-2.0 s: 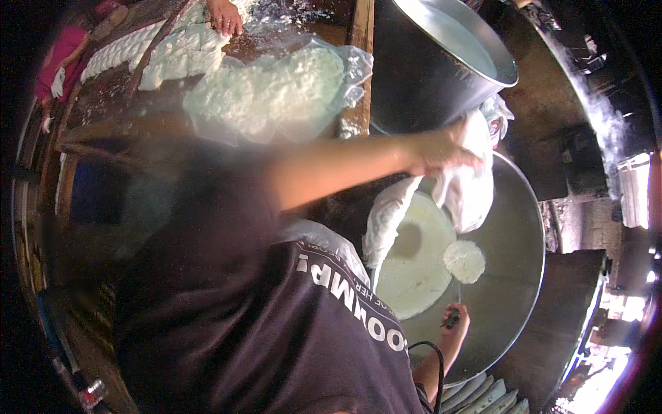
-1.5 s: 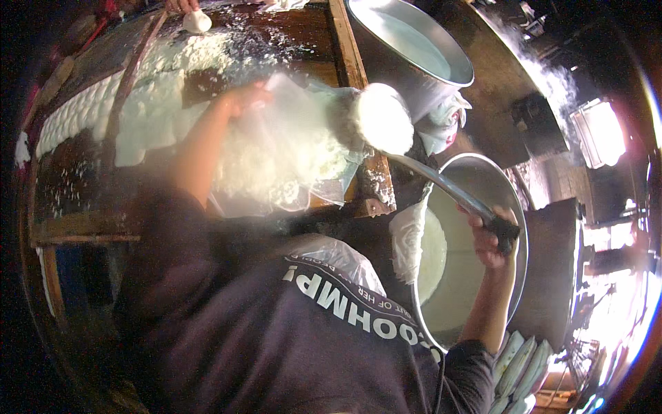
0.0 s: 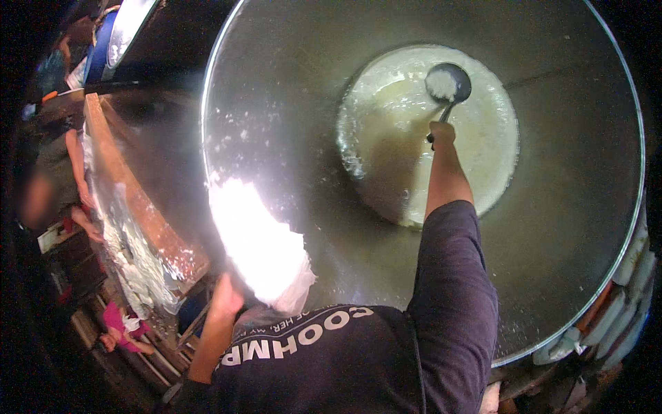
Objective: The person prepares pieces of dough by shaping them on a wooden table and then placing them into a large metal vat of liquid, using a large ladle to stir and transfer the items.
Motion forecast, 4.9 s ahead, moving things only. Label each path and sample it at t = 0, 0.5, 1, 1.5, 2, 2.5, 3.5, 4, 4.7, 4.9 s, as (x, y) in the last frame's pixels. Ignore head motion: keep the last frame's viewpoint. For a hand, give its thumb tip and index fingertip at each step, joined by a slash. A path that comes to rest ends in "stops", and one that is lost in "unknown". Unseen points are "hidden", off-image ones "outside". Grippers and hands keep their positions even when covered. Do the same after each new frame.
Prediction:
long-handled metal ladle: (446, 101) (383, 107) (412, 179) (211, 349) (126, 317) (78, 268) (210, 242) stops
white cheesecloth: hidden hidden (240, 262) (124, 257) (162, 254) (156, 247) stops
left hand: (227, 262)/(240, 256) (224, 272)/(239, 264) (225, 274)/(226, 242) (118, 281)/(108, 254) (141, 258)/(134, 242) (136, 263)/(135, 261) (170, 314)/(168, 312) (179, 398)/(178, 394) (197, 395)/(196, 390) (202, 402)/(205, 396)
right hand: (429, 126)/(432, 132) (389, 139)/(393, 145) (434, 202)/(436, 204) outside/(309, 412) (117, 336)/(129, 332) (147, 303)/(136, 273) (296, 110)/(307, 112) (179, 222)/(185, 217) (145, 226)/(151, 219) (142, 186)/(147, 173)

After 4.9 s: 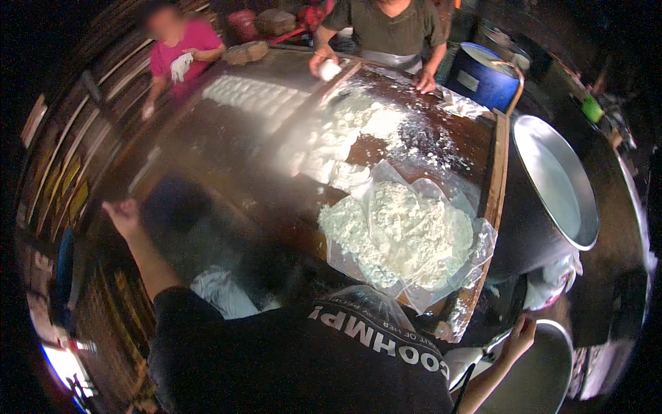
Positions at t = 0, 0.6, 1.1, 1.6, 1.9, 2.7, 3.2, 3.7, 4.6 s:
white cheesecloth: (412, 233) (412, 233) (402, 229) (397, 220) (400, 203) (392, 190) (384, 195) (477, 127) (476, 128)
left hand: (107, 203)/(118, 210) (113, 192)/(125, 189) (341, 194)/(337, 190) (380, 190)/(374, 187) (396, 216)/(395, 208) (395, 177)/(393, 175) (370, 179)/(371, 175) (375, 223)/(373, 216) (432, 269)/(437, 264)
right hand: (524, 318)/(526, 317) (519, 311)/(519, 311) (441, 211)/(448, 211) (423, 195)/(426, 193) (392, 181)/(388, 174) (403, 180)/(405, 175) (396, 183)/(396, 177) (480, 137)/(485, 136) (439, 213)/(431, 209)

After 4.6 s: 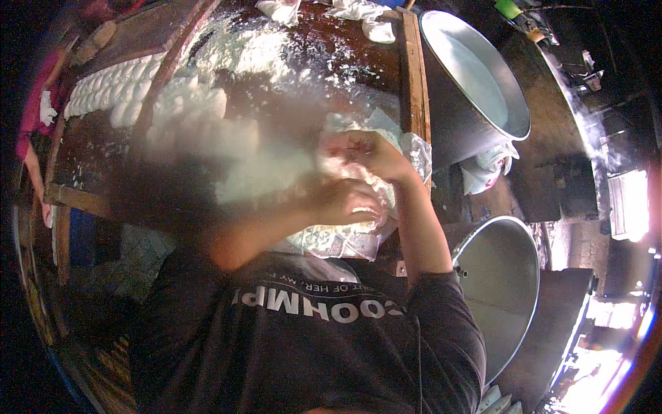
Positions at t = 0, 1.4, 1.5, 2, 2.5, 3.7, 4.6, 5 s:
white cheesecloth: (357, 171) (348, 119) (367, 72) (383, 49) stops
white cheesecloth: hidden hidden (353, 167) (369, 170) (380, 172) (385, 143) (386, 66) (385, 69)
white cheesecloth: hidden hidden hidden hidden hidden hidden (306, 195) (278, 192)
left hand: (370, 212)/(374, 203) (321, 141)/(319, 122) (333, 160)/(330, 144) (341, 162)/(330, 157) (366, 149)/(362, 144) (377, 136)/(374, 133) (218, 201)/(211, 191) (223, 189)/(214, 187)
right hand: (358, 143)/(347, 140) (351, 109)/(348, 100) (374, 70)/(373, 66) (435, 127)/(442, 119) (418, 158)/(418, 155) (409, 118)/(412, 115) (384, 68)/(386, 60) (323, 183)/(331, 174)

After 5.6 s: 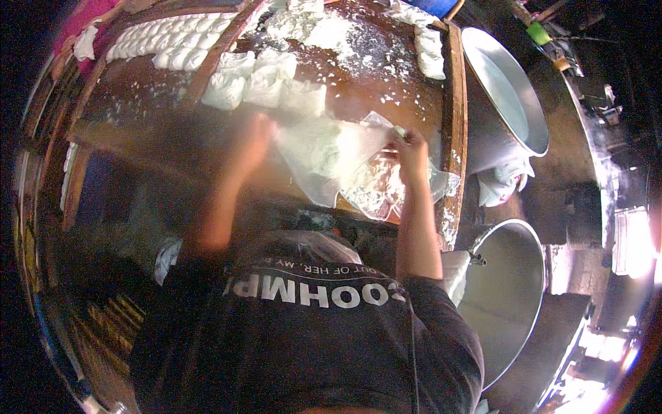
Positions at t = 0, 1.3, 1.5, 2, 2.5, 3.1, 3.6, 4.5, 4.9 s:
white cheesecloth: (326, 153) (325, 138) (323, 151) (425, 83) (435, 80) stops
white cheesecloth: hidden hidden hidden (360, 162) (366, 164) (381, 169) (373, 153) (357, 144) (409, 110)
left hand: (274, 126)/(268, 125) (319, 129)/(313, 126) (299, 130)/(291, 140) (288, 161)/(282, 156) (308, 151)/(299, 149) (362, 155)/(360, 151) (364, 147)/(358, 136) (339, 133)/(341, 118) (302, 149)/(299, 138)
right hand: (387, 135)/(387, 133) (329, 112)/(334, 109) (316, 120)/(323, 111) (429, 81)/(429, 79) (418, 163)/(424, 152) (417, 142)/(418, 145) (371, 113)/(369, 107) (360, 119)/(362, 115) (414, 107)/(414, 102)

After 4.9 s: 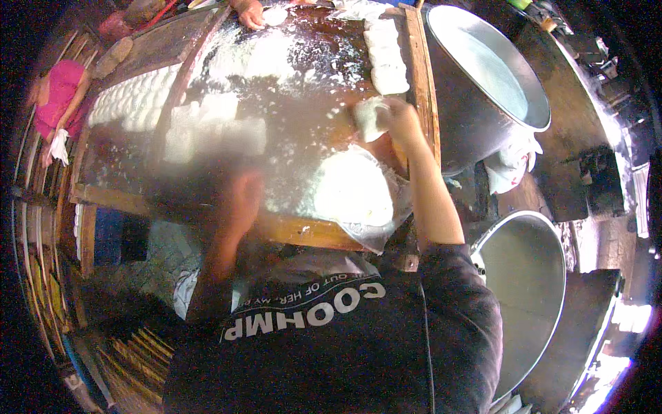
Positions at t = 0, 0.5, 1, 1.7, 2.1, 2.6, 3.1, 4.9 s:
white cheesecloth: (370, 118) (395, 100) stops
white cheesecloth: (357, 195) (348, 197) (368, 197) (357, 202) (344, 185) (345, 180) (398, 124) (398, 124)
left hand: (261, 183)/(258, 173) (317, 202)/(305, 197) (378, 234)/(388, 221) (359, 175)/(352, 170) (351, 157)/(347, 150) (280, 158)/(283, 157) (266, 149)/(262, 119) (300, 103)/(306, 93)
right hand: (376, 113)/(377, 107) (413, 183)/(418, 169) (408, 166)/(415, 163) (375, 184)/(373, 178) (356, 165)/(364, 164) (343, 174)/(345, 166) (344, 160)/(362, 125) (485, 274)/(487, 273)

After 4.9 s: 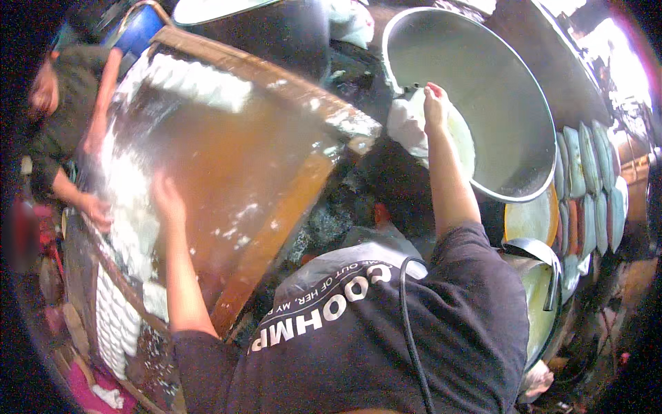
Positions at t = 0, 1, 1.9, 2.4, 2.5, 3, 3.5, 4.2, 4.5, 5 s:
long-handled metal ladle: (413, 88) (453, 126) (419, 99) (464, 126) (475, 125) (425, 99) (276, 181) (443, 94) (443, 112) (411, 116)
white cheesecloth: hidden hidden hidden (437, 100) (451, 78) (285, 153) (294, 172) (289, 173) (289, 173) hidden
left hand: (173, 175)/(168, 166) (360, 156)/(357, 158) (366, 174)/(368, 183) (463, 99)/(432, 78) (476, 85)/(441, 58) (259, 159)/(247, 138) (250, 183)/(237, 154) (390, 160)/(389, 163) (385, 170)/(385, 169) (386, 153)/(385, 176)
right hand: (422, 88)/(422, 86) (435, 136)/(433, 139) (423, 126)/(422, 130) (472, 135)/(472, 139) (481, 137)/(480, 141) (526, 94)/(499, 108) (443, 91)/(419, 113) (456, 144)/(456, 144) (435, 136)/(435, 139) (413, 144)/(415, 146)

